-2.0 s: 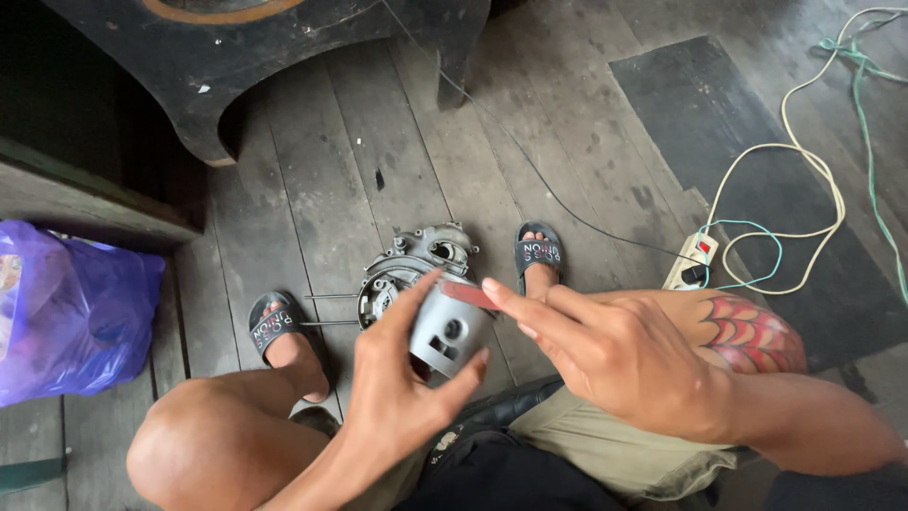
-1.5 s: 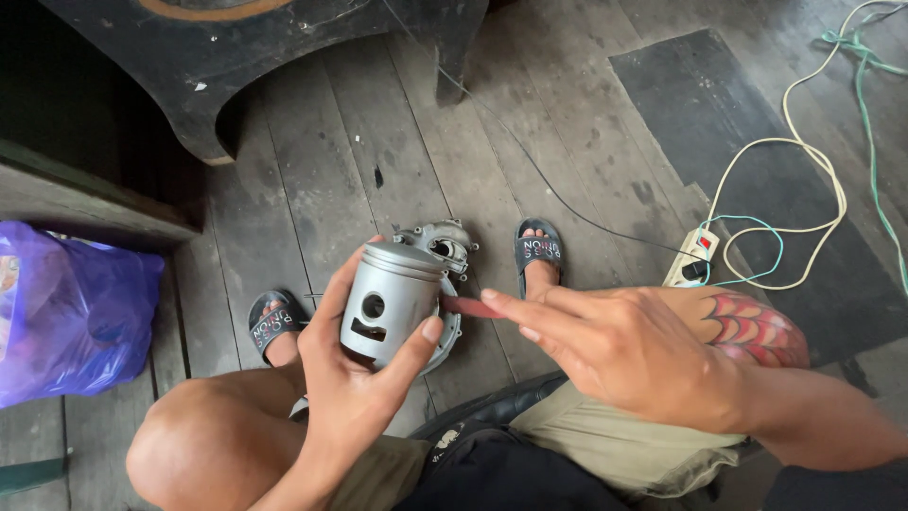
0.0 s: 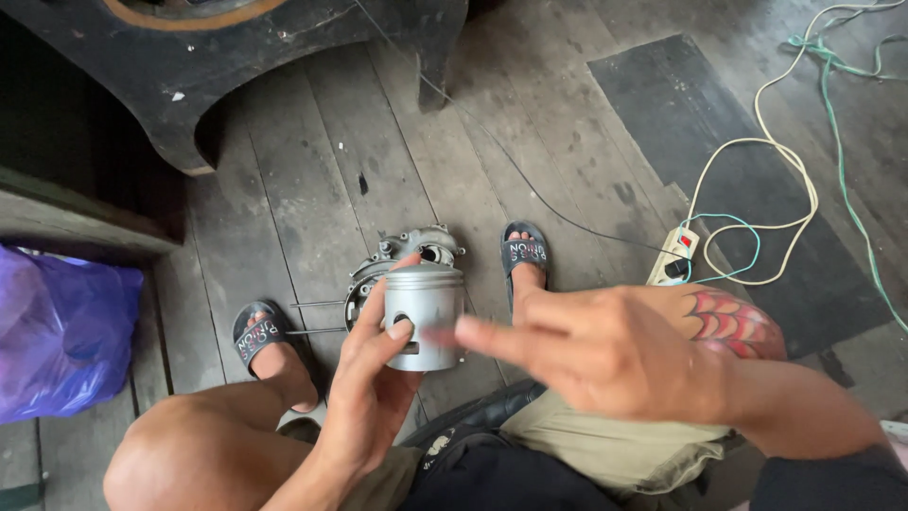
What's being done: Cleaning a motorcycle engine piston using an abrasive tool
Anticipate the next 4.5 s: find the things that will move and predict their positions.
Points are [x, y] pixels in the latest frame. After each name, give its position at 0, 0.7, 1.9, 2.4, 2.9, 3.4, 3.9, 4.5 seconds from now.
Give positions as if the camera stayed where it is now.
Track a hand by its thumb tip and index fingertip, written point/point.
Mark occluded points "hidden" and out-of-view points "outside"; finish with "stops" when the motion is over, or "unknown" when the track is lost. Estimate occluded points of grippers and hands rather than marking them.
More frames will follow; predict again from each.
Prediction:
silver engine piston: [423, 317] [424, 328] [420, 338] [463, 349] [432, 347] [431, 345] [432, 347] [426, 342]
small red wire brush: [448, 336] [453, 359] [476, 314] [463, 318] [460, 336] [461, 331] [470, 327] [458, 337]
left hand: [405, 322]/[423, 257] [417, 346]/[426, 264] [410, 356]/[436, 281] [458, 370]/[464, 297] [412, 359]/[450, 291] [438, 364]/[445, 292] [469, 373]/[449, 300] [466, 370]/[444, 296]
right hand: [523, 339]/[477, 322] [514, 350]/[469, 330] [539, 313]/[492, 304] [540, 313]/[479, 311] [521, 337]/[479, 322] [524, 328]/[478, 317] [533, 333]/[487, 316] [525, 327]/[479, 318]

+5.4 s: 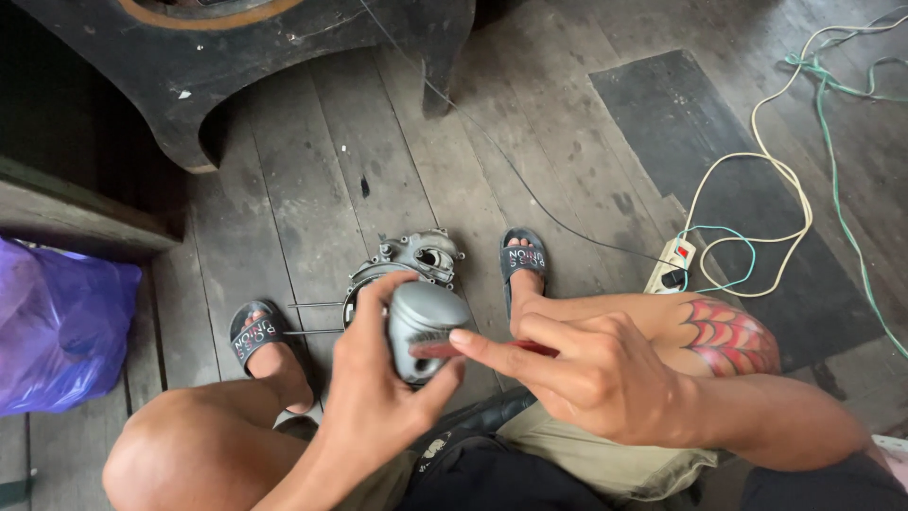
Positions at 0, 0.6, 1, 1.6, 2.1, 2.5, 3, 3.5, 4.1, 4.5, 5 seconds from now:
silver engine piston: [427, 329] [400, 362] [387, 369] [456, 352] [430, 340] [432, 350] [424, 349] [428, 339] [407, 337] [405, 341] [435, 347]
small red wire brush: [444, 348] [467, 349] [470, 352] [455, 339] [471, 333] [469, 377] [472, 364] [505, 322] [478, 337] [468, 356] [474, 349]
left hand: [455, 359]/[417, 280] [414, 397]/[443, 304] [397, 408]/[434, 308] [495, 383]/[457, 305] [464, 359]/[455, 298] [398, 301]/[461, 296] [392, 300]/[460, 299] [470, 370]/[440, 289] [455, 365]/[420, 283] [453, 377]/[419, 283] [473, 382]/[446, 296]
right hand: [512, 344]/[462, 336] [523, 334]/[484, 327] [529, 340]/[486, 330] [525, 345]/[475, 328] [527, 350]/[489, 316] [525, 367]/[483, 348] [535, 353]/[488, 350] [556, 316]/[514, 305] [535, 340]/[492, 324] [512, 354]/[478, 336] [524, 346]/[484, 328]

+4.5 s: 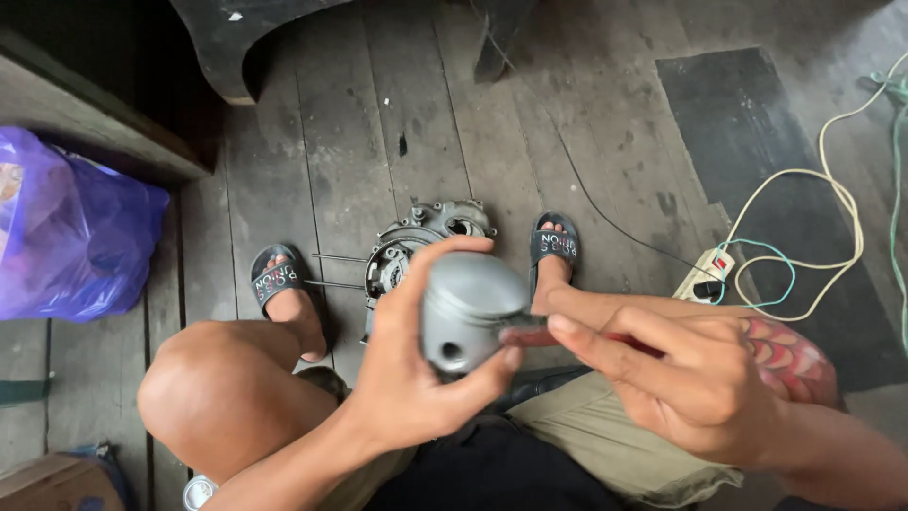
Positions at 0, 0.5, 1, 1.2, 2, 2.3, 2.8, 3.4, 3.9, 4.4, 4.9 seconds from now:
silver engine piston: [470, 309] [498, 320] [513, 330] [487, 316] [481, 323] [482, 323] [484, 326] [479, 318] [480, 314] [477, 317] [475, 323]
small red wire brush: [538, 336] [545, 330] [531, 334] [553, 326] [545, 321] [535, 327] [541, 326] [535, 324] [539, 316] [540, 306] [532, 316]
left hand: [516, 355]/[492, 251] [536, 363]/[516, 269] [548, 374]/[537, 289] [532, 364]/[524, 273] [525, 354]/[521, 268] [520, 355]/[521, 270] [521, 359]/[524, 274] [514, 342]/[518, 264] [513, 339]/[514, 261] [460, 330]/[508, 256] [460, 336]/[505, 264]
right hand: [584, 341]/[556, 317] [600, 335]/[562, 310] [585, 350]/[551, 318] [597, 345]/[566, 311] [600, 336]/[573, 307] [602, 337]/[566, 308] [612, 333]/[571, 306] [596, 334]/[567, 301] [596, 325]/[569, 290] [598, 319]/[568, 285] [592, 325]/[566, 298]

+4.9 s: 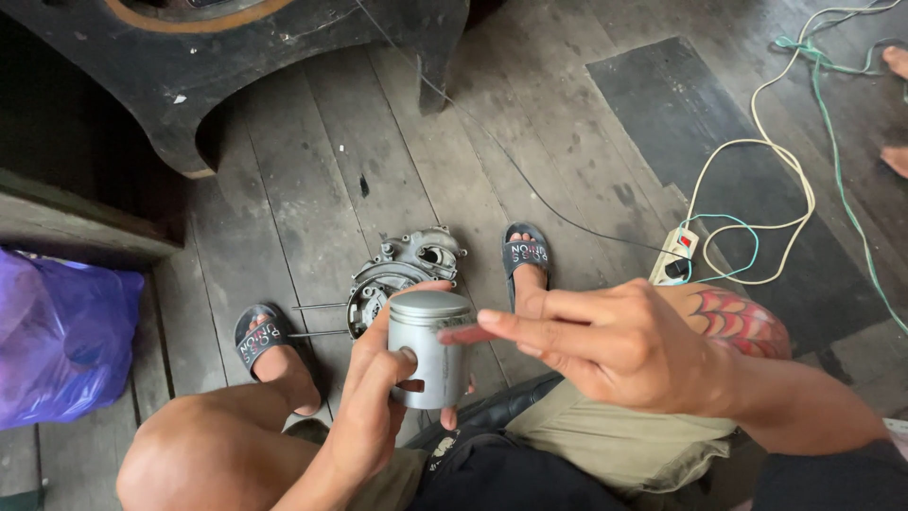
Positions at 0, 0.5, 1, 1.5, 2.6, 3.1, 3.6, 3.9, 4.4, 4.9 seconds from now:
silver engine piston: [428, 351] [436, 350] [457, 345] [440, 342] [430, 344] [445, 348] [452, 351] [443, 345] stops
small red wire brush: [472, 335] [475, 337] [456, 338] [465, 338] [471, 348] [463, 352] [469, 346] [469, 342] [477, 331] [479, 330]
left hand: [413, 367]/[450, 290] [427, 370]/[455, 288] [492, 362]/[459, 292] [477, 361]/[462, 294] [474, 368]/[448, 292] [488, 372]/[465, 299] [490, 368]/[474, 305] [486, 366]/[470, 303] [478, 361]/[460, 295] [480, 365]/[462, 298]
right hand: [531, 333]/[496, 313] [528, 340]/[492, 314] [516, 337]/[473, 322] [532, 328]/[482, 319] [532, 335]/[490, 327] [525, 341]/[483, 333] [530, 333]/[482, 327] [530, 333]/[487, 318] stops

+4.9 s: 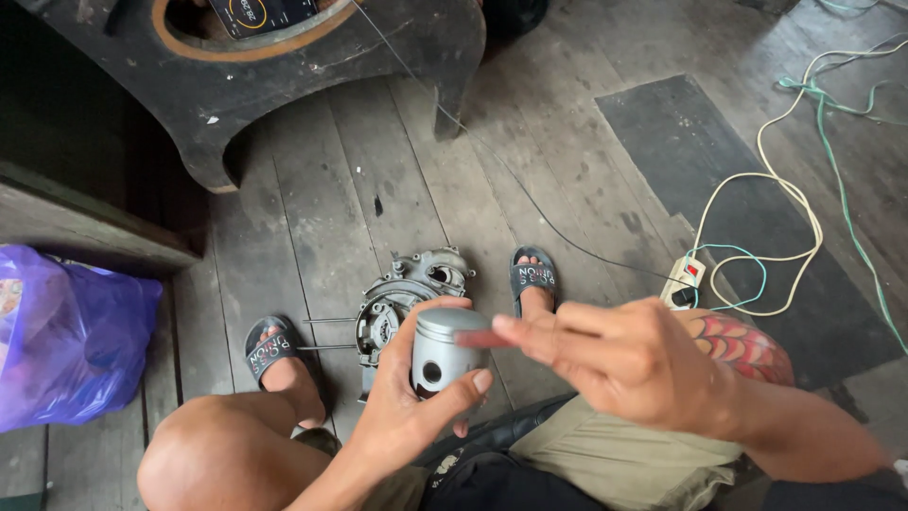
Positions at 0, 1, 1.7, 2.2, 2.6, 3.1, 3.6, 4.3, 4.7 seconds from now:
small red wire brush: [488, 339] [479, 367] [492, 335] [479, 361] [483, 353] [476, 371] [492, 337] [486, 346] [488, 346]
right hand: [544, 350]/[502, 328] [537, 358]/[494, 340] [550, 341]/[504, 325] [536, 358]/[493, 339] [542, 355]/[498, 334] [538, 358]/[491, 346] [549, 338]/[505, 324] [550, 347]/[502, 332] [548, 347]/[501, 334]

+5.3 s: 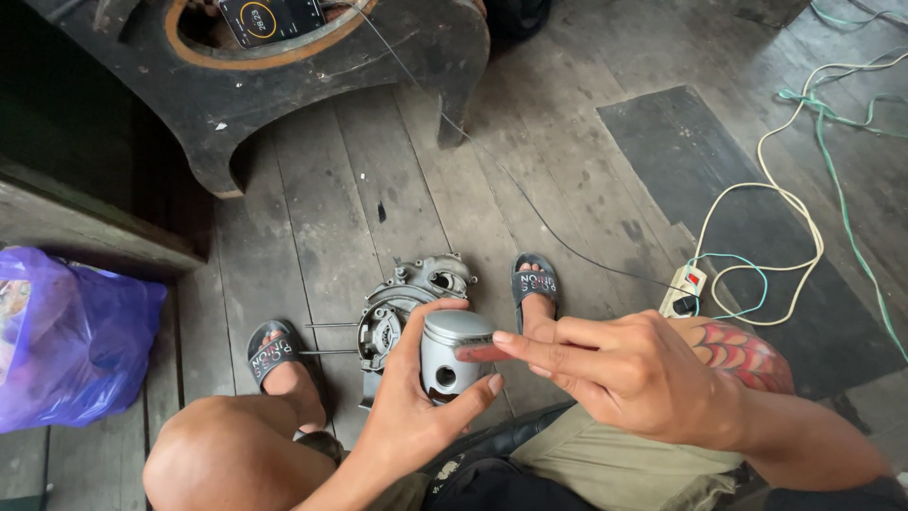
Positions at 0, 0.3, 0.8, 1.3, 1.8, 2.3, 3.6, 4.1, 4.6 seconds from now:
small red wire brush: [490, 353] [488, 352] [488, 351] [488, 353] [492, 352] [493, 351] [490, 350] [474, 353] [472, 381]
right hand: [551, 353]/[504, 337] [548, 355]/[503, 336] [553, 352]/[504, 334] [549, 355]/[503, 338] [552, 352]/[505, 334] [550, 357]/[508, 335] [547, 353]/[499, 339] [533, 351]/[487, 339] [539, 372]/[489, 359]

